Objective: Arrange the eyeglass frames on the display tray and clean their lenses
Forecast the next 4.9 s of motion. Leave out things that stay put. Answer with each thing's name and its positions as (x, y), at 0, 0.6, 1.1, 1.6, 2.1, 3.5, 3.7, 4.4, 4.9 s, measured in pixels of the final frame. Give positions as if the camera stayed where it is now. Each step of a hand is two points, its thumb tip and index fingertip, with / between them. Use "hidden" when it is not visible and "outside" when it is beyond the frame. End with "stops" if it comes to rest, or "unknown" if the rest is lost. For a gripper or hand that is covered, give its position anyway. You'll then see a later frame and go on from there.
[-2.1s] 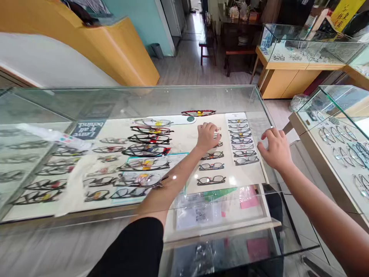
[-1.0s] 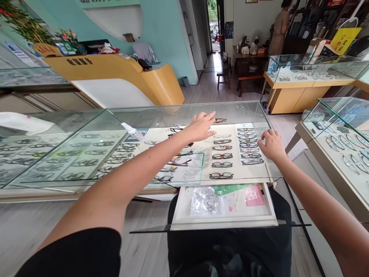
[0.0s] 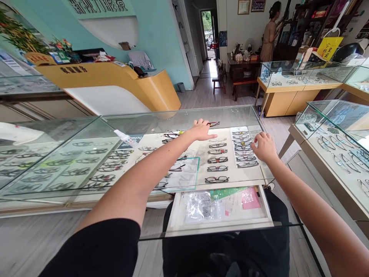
red-brown eyeglasses with yellow tag: (211, 124) (228, 148) (232, 203) (217, 147) (214, 134) (217, 135) stops
left hand: (216, 135)/(209, 130) (225, 185)/(227, 153) (238, 217)/(236, 212) (223, 159)/(216, 149) (221, 140)/(216, 136) (225, 135)/(220, 135) (225, 135)/(221, 138) (217, 140)/(218, 142) (217, 140)/(218, 140)
right hand: (252, 142)/(253, 143) (253, 142)/(254, 143) (254, 142)/(254, 143) (253, 143)/(254, 145) (255, 146)/(256, 148) stops

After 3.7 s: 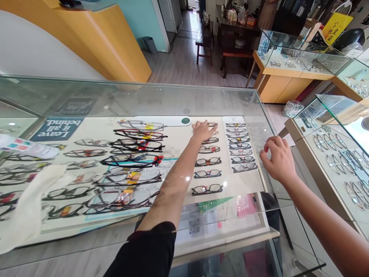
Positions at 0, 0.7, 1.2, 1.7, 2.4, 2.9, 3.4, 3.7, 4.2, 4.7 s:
left hand: (216, 126)/(211, 128) (206, 131)/(207, 133) (206, 131)/(206, 131) (207, 139)/(208, 141) (206, 139)/(207, 141) (209, 145)/(207, 146) (207, 148)/(206, 149) (209, 148)/(207, 148) (208, 161)/(204, 163) (207, 161)/(203, 163)

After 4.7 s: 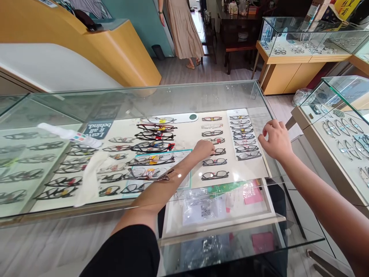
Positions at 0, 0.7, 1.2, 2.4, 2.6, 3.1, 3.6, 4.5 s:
bunch of thin dark eyeglasses with yellow tags: (150, 168) (150, 168) (150, 168) (135, 165) (134, 164) (131, 240) (183, 192) (171, 177)
left hand: (214, 152)/(211, 154) (220, 169)/(219, 171) (198, 240)/(198, 238) (216, 251)/(214, 256) (216, 252)/(214, 259) (208, 263)/(212, 258) (24, 185)/(50, 174) (72, 163)/(65, 156)
right hand: (261, 134)/(262, 137) (260, 133)/(261, 136) (261, 130)/(264, 132) (154, 162)/(164, 158) (154, 162)/(165, 161) (154, 224)/(160, 229) (188, 187)/(193, 190) (177, 177)/(181, 179)

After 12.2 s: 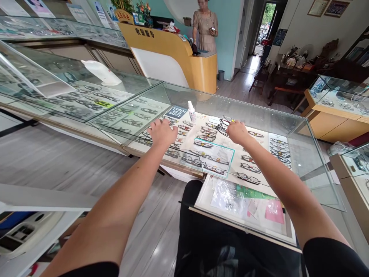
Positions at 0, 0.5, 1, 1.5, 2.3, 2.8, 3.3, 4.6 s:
bunch of black eyeglasses with red tags: (222, 129) (219, 198) (230, 164) (224, 149) stops
right hand: (227, 129)/(227, 135) (218, 193)/(223, 203) (232, 164)/(229, 170) (224, 152)/(224, 154) (221, 150)/(221, 153) (222, 150)/(221, 152) (222, 149)/(221, 150) (218, 156)/(215, 154)

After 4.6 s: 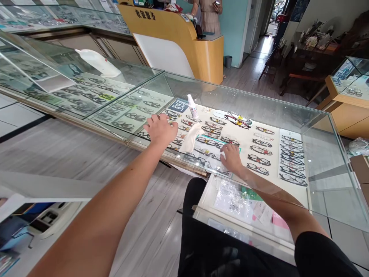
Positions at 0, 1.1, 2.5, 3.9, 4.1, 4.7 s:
bunch of dark red and gray eyeglasses with yellow tags: (238, 121) (240, 119) (231, 160) (232, 136) stops
right hand: (222, 154)/(220, 152) (238, 119)/(239, 120) (230, 160)/(229, 161) (233, 136)/(233, 137) (232, 136)/(232, 137) (233, 132)/(234, 134)

